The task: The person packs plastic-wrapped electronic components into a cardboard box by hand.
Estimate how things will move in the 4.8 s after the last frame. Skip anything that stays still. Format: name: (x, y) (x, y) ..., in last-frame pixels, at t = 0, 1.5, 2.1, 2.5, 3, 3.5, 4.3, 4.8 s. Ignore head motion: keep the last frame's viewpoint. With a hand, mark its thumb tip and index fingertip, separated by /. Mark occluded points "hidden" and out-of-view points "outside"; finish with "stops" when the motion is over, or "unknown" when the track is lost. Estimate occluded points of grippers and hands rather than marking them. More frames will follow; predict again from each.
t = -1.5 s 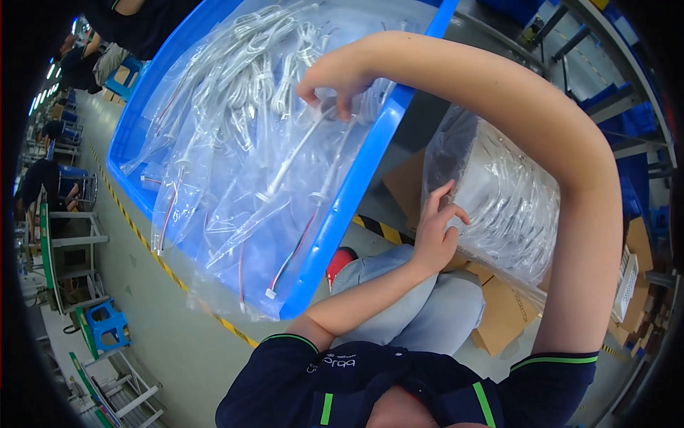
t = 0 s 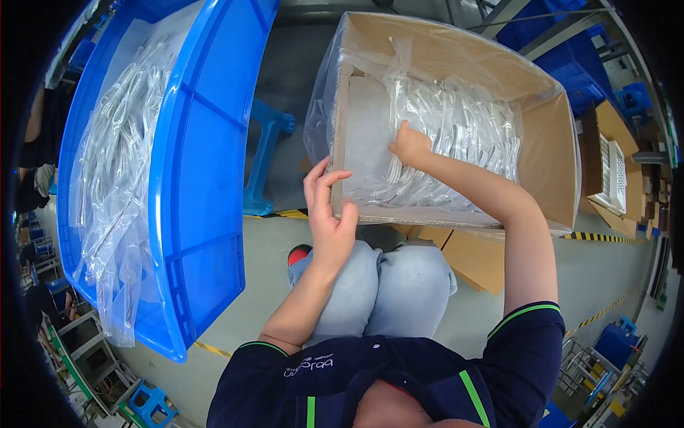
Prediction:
white cable in clear plastic bag: (399, 126) (405, 149) (406, 141) (406, 141) (406, 141) (406, 141) hidden hidden
white cable in clear plastic bag: hidden hidden hidden hidden (134, 172) (250, 142) (422, 132) (386, 134)
right hand: (390, 148)/(408, 129) (377, 198)/(384, 190) (400, 80)/(396, 78) (181, 98)/(158, 92) (176, 118)/(169, 99) unknown

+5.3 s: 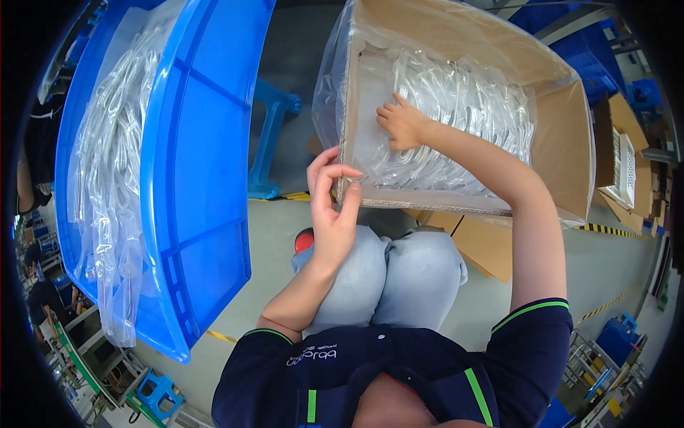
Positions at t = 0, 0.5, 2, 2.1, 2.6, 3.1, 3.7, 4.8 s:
right hand: (393, 138)/(381, 124) (384, 166)/(388, 155) (395, 124)/(399, 95) (381, 140)/(378, 116) (369, 147)/(365, 118) (401, 108)/(397, 95) (435, 161)/(453, 132) (502, 93)/(503, 96)

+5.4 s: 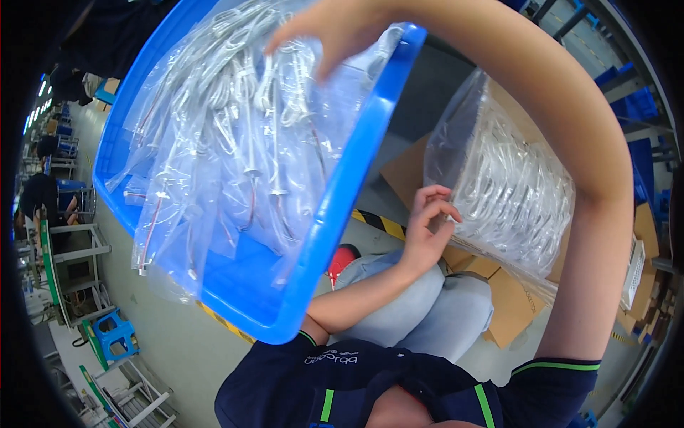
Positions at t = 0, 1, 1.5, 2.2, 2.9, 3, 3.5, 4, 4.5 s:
white cable in clear plastic bag: hidden hidden (526, 146) (487, 140) (468, 189) (460, 185) (448, 181) (529, 186) (472, 147)
left hand: (451, 224)/(456, 220) (443, 220)/(446, 216) (446, 222)/(451, 216) (440, 221)/(442, 221) stops

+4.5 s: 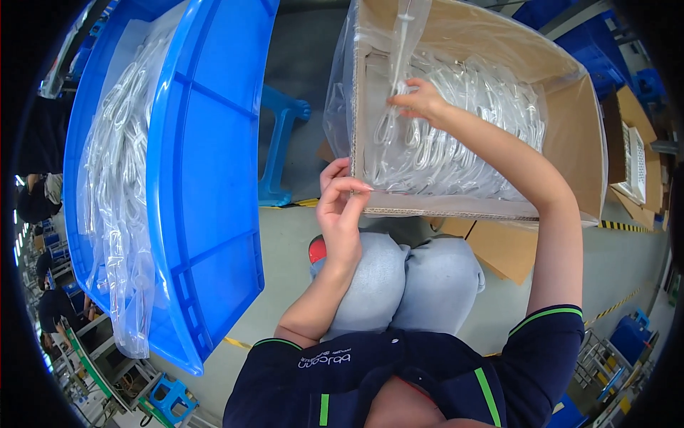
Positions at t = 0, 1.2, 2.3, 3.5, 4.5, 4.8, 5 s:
white cable in clear plastic bag: (395, 91) (393, 116) (392, 123) (401, 117) (401, 123) (403, 121) (391, 126)
right hand: (388, 99)/(403, 87) (405, 87)/(392, 69) (393, 89)/(372, 76) (388, 173)/(376, 157) (367, 69)/(374, 57) (392, 68)/(385, 59) (377, 94)/(377, 69)

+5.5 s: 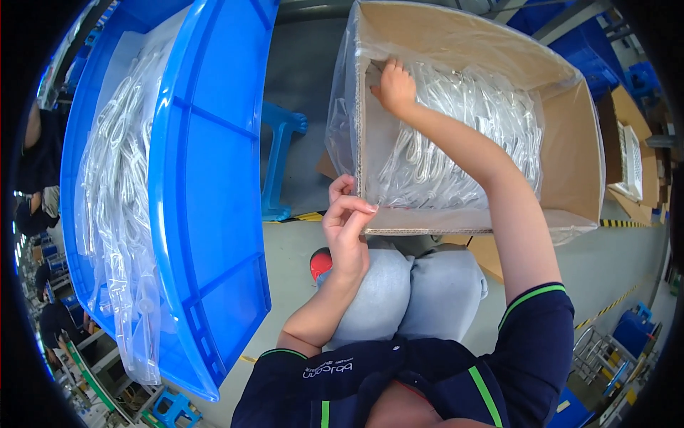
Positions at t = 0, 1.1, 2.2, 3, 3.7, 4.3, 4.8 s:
left hand: (374, 211)/(367, 214) (369, 209)/(360, 214) (362, 206)/(359, 211) (356, 208)/(348, 215) stops
right hand: (375, 89)/(385, 73) (374, 158)/(377, 131) (530, 136)/(521, 130) (540, 159)/(529, 137) (537, 159)/(521, 150) (522, 154)/(510, 152) (518, 154)/(497, 141)

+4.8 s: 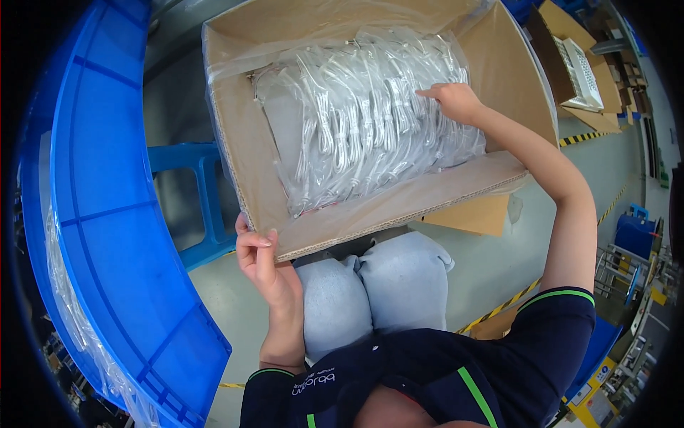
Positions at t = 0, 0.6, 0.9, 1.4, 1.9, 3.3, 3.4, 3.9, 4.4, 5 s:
left hand: (270, 234)/(261, 248) (271, 234)/(264, 247) (272, 234)/(263, 247) (271, 234)/(264, 246) (272, 235)/(262, 245) (275, 237)/(265, 245) (275, 236)/(267, 245) (273, 232)/(263, 227) (278, 231)/(254, 198) (322, 302)/(313, 298)
right hand: (447, 102)/(420, 97) (440, 115)/(415, 111) (436, 117)/(406, 112) (438, 113)/(401, 112) (419, 129)/(376, 119) (363, 129)/(322, 117) (366, 132)/(324, 127) (355, 141)/(314, 138) (341, 266)/(278, 223) (357, 274)/(309, 241)

